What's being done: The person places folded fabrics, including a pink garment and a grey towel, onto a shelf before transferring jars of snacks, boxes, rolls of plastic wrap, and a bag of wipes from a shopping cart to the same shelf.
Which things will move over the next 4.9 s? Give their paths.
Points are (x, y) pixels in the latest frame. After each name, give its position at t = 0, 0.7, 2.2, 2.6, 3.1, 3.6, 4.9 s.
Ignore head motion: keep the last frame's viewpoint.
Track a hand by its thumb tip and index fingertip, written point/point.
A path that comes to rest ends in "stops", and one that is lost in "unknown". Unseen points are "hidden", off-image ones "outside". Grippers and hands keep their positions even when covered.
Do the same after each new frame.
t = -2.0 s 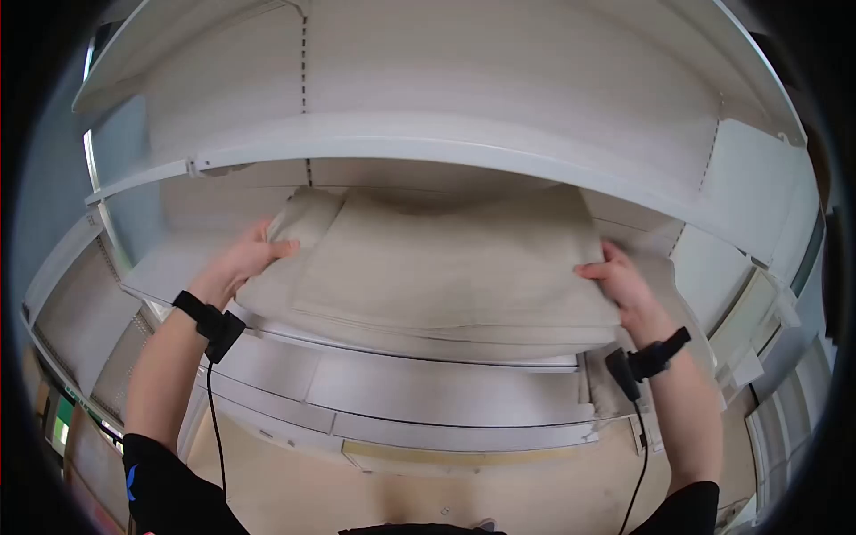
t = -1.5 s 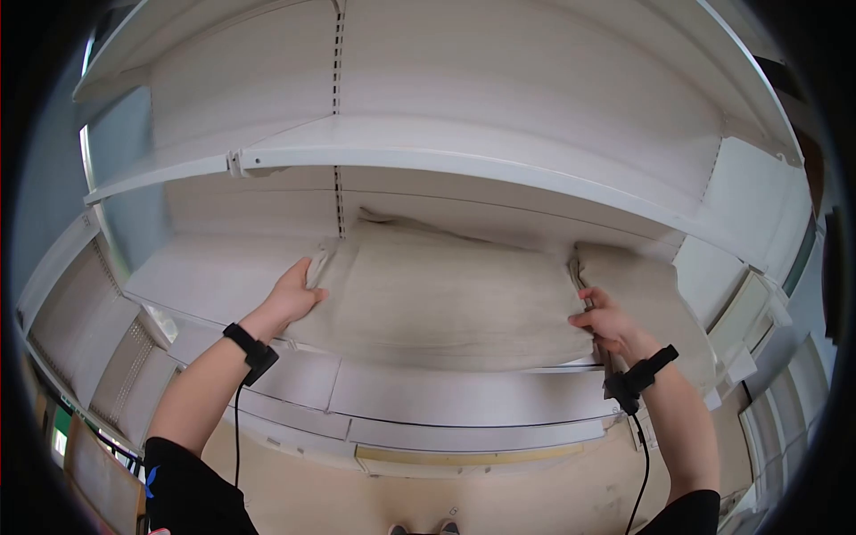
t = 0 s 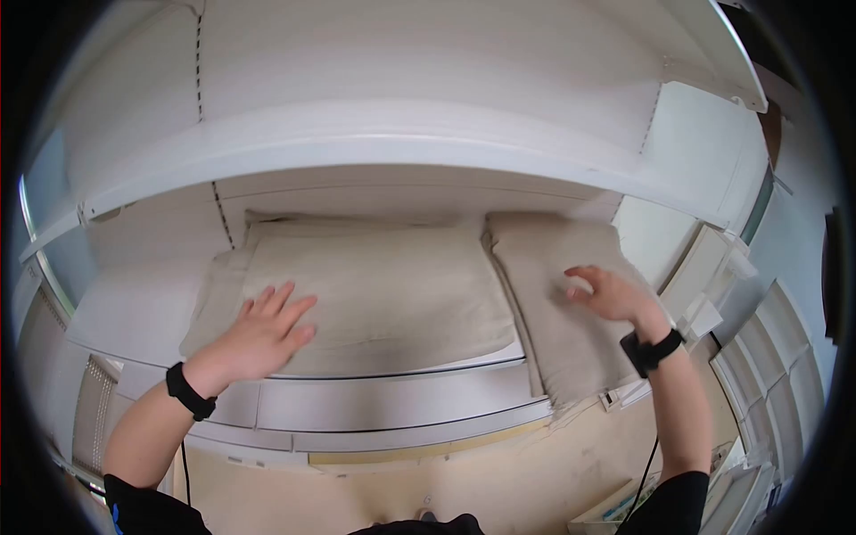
left hand: (307, 333)/(305, 291) (534, 519)/(562, 500) unknown
right hand: (569, 291)/(569, 275) (590, 495)/(611, 479) unknown

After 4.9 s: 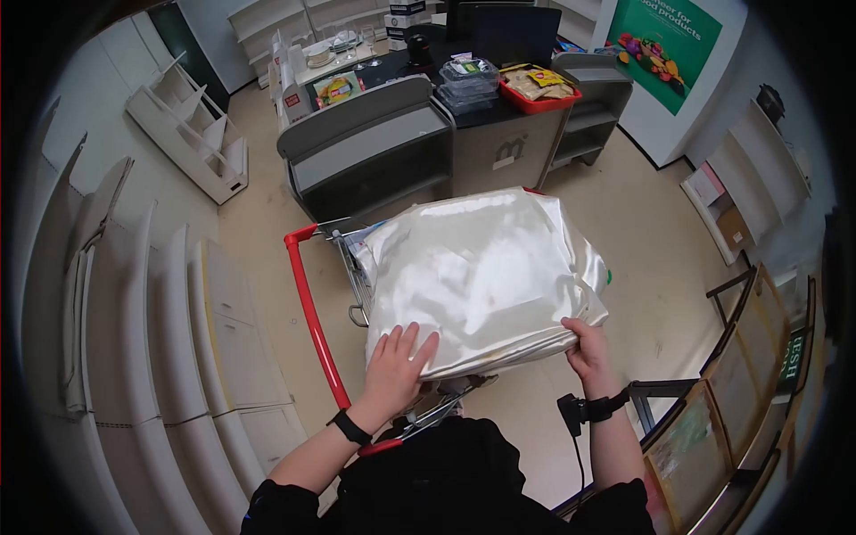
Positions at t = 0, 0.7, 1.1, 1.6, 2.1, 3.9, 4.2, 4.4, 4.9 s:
folded cream satin fabric: (481, 281) (271, 188) (123, 264) (116, 198) (68, 162) (92, 196) (80, 194) (89, 208) (88, 198)
left hand: (417, 374)/(433, 336) (171, 214)/(170, 195) (82, 300)/(81, 285) (79, 248)/(80, 241) (48, 205)/(47, 194) (70, 233)/(75, 236) (57, 236)/(54, 245) (71, 250)/(64, 262) (100, 203)/(89, 198)
right hand: (566, 320)/(573, 297) (441, 42)/(434, 42) (167, 82)/(167, 90) (148, 68)/(145, 76) (96, 93)/(97, 93) (99, 146)/(97, 150) (101, 147)/(99, 151) (113, 161)/(112, 163) (114, 151)/(114, 153)

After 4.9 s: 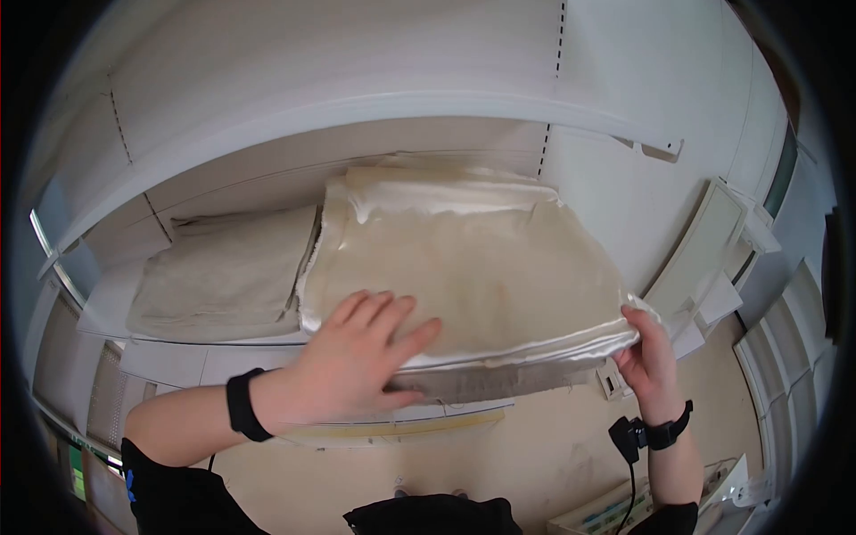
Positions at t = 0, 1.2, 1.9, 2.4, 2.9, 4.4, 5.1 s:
folded cream satin fabric: (461, 274) (458, 261) (458, 290) (460, 291) (443, 308) (449, 290) (452, 287)
left hand: (408, 377)/(432, 308) (400, 359)/(408, 275) (378, 400)/(390, 347) (396, 330)/(398, 282) (366, 215)/(368, 194) (421, 390)/(446, 363) (413, 395)/(430, 354)
right hand: (629, 309)/(623, 305) (628, 256)/(617, 246) (629, 332)/(630, 306) (553, 284)/(544, 257) (553, 219)/(554, 202) (551, 382)/(535, 363) (550, 382)/(553, 351)

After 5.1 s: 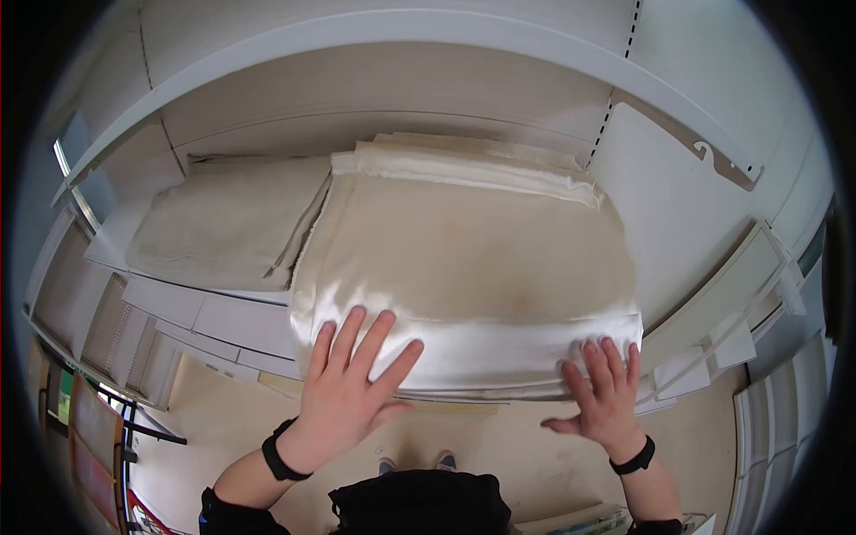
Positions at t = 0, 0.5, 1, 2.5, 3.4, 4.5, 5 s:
folded cream satin fabric: (468, 270) (466, 260) (458, 245) stops
left hand: (394, 387)/(421, 348) (379, 337)/(419, 313) (397, 370)/(430, 313) (402, 271)/(384, 228) (320, 497)/(348, 497) unknown
right hand: (551, 404)/(563, 372) (560, 353)/(546, 328) (608, 334)/(600, 283) (585, 244)/(572, 212) (549, 512)/(585, 495) unknown

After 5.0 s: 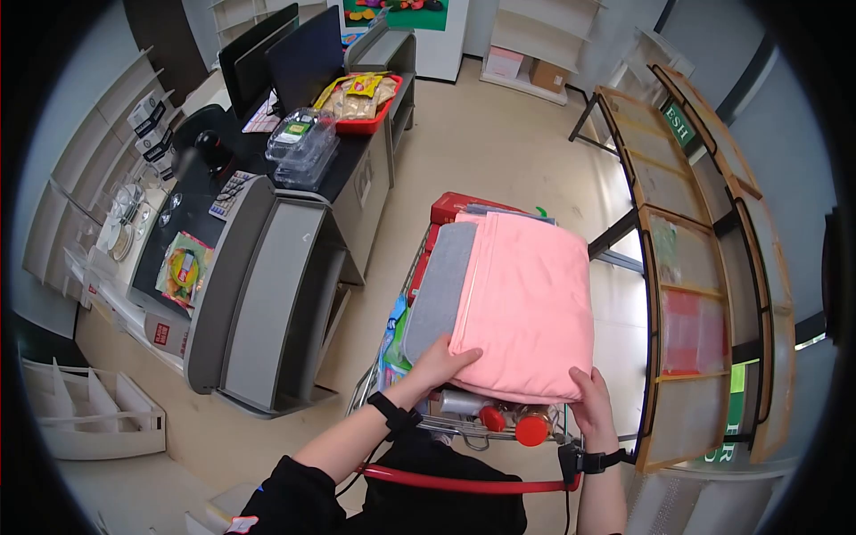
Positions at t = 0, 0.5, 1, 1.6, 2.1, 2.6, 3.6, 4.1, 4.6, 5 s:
folded pink garment: (524, 308) (537, 320) (523, 366) outside hidden hidden hidden hidden hidden hidden
left hand: (481, 351)/(464, 340) (487, 360)/(484, 352) (503, 434)/(483, 405) unknown
right hand: (573, 370)/(571, 361) (594, 383)/(581, 371) (609, 333)/(575, 332) (323, 491)/(281, 448) unknown

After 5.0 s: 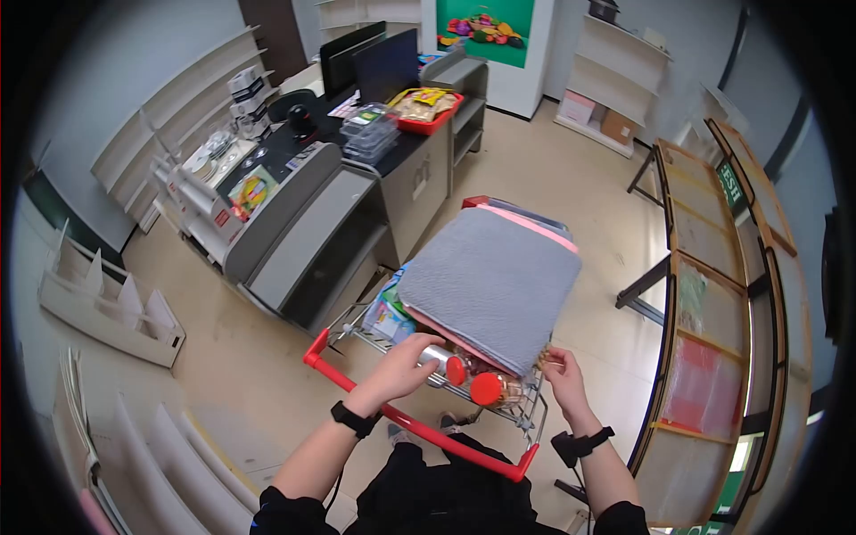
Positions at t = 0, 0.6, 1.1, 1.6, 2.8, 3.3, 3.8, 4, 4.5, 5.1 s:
folded grey towel: (491, 288) (497, 267) (494, 303) (268, 393) hidden hidden (65, 429) (64, 430) (70, 437) (57, 421)
left hand: (437, 367)/(443, 345) (500, 354)/(508, 308) (463, 374)/(481, 356) (170, 458)/(153, 439) unknown
right hand: (539, 367)/(545, 351) (539, 326)/(531, 321) (573, 294)/(558, 290) (400, 194)/(363, 161) (79, 465)/(89, 480) unknown

